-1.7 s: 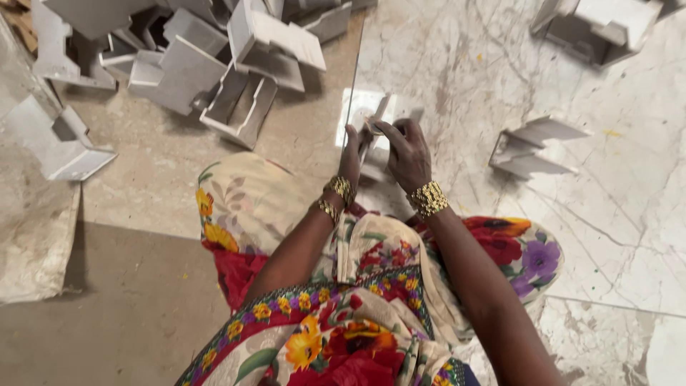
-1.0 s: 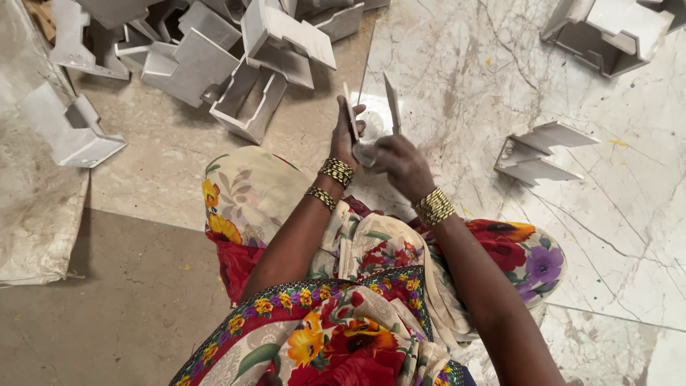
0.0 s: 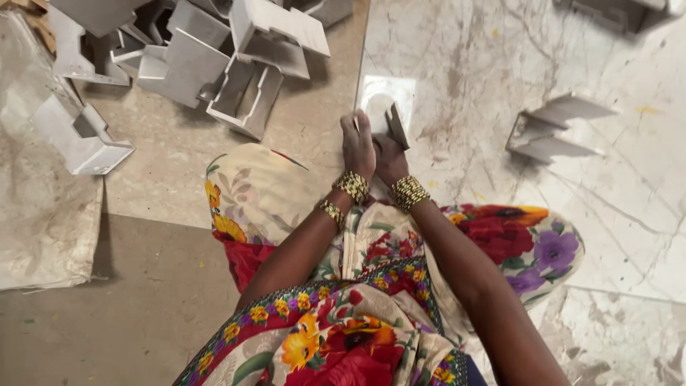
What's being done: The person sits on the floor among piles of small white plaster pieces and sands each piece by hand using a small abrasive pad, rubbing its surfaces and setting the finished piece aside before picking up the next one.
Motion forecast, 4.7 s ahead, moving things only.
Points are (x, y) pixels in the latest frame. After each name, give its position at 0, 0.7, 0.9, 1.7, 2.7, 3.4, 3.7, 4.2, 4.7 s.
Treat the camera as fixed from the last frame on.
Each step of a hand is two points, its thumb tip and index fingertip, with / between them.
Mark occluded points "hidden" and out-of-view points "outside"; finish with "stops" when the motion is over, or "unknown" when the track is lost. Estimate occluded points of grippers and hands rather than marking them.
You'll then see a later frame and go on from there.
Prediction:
white U-shaped plaster piece: (382, 131) (362, 134) (366, 133) (397, 132) (422, 130) (369, 85) (373, 111) (406, 146) (423, 155)
small dark abrasive pad: (377, 128) (356, 128) (330, 126) hidden (435, 114) (500, 119) (488, 124) (438, 111) (428, 133)
left hand: (362, 110)/(358, 110) (314, 108)/(331, 96) (292, 109)/(335, 84) (412, 157)/(384, 102) (416, 159)/(401, 101) (389, 119)/(404, 79) (401, 173)/(400, 122) (399, 146)/(369, 116) (428, 197)/(391, 136)
right hand: (368, 137)/(367, 135) (347, 127)/(345, 112) (334, 146)/(328, 130) (408, 123)/(393, 109) (451, 129)/(425, 124) (509, 118)/(505, 105) (497, 124)/(491, 110) (445, 112)/(450, 100) (432, 138)/(424, 123)

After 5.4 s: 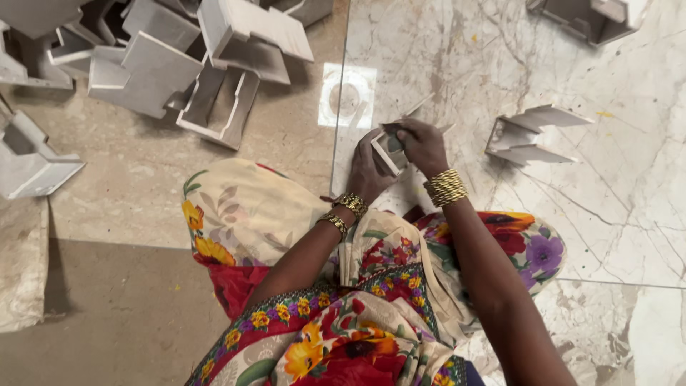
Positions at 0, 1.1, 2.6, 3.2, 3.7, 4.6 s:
white U-shaped plaster piece: (403, 144) (396, 140) (378, 122) (383, 113) (400, 115) outside
small dark abrasive pad: (393, 136) (418, 106) (382, 145) (360, 123) (337, 72) outside
left hand: (401, 175)/(376, 128) (392, 175)/(366, 129) (379, 149)/(345, 111) (385, 151)/(351, 108) (387, 151)/(365, 105) outside
right hand: (399, 128)/(393, 121) (419, 117)/(408, 99) (392, 146)/(383, 133) (370, 131)/(363, 120) (410, 160)/(392, 159) outside

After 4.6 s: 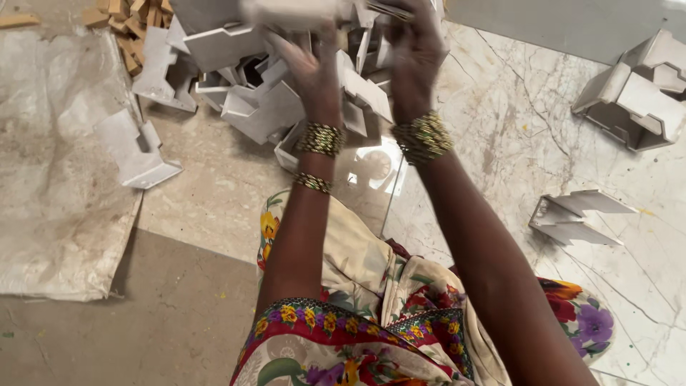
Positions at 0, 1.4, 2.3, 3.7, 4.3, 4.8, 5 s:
white U-shaped plaster piece: (577, 219) (547, 211) (451, 172) (450, 181) (432, 164) stops
small dark abrasive pad: (388, 9) (651, 186) (520, 178) (441, 167) (446, 176) (444, 183) (443, 177)
left hand: (332, 40)/(275, 35) (531, 203)/(540, 199) (423, 177)/(413, 170) (433, 216)/(423, 216) (429, 203)/(422, 194) (419, 202)/(423, 187) (418, 200)/(424, 187)
right hand: (399, 31)/(386, 14) (656, 190)/(651, 192) (518, 179)/(524, 173) (440, 181)/(438, 170) (452, 180)/(444, 169) (446, 183)/(440, 175) (444, 181)/(438, 174)

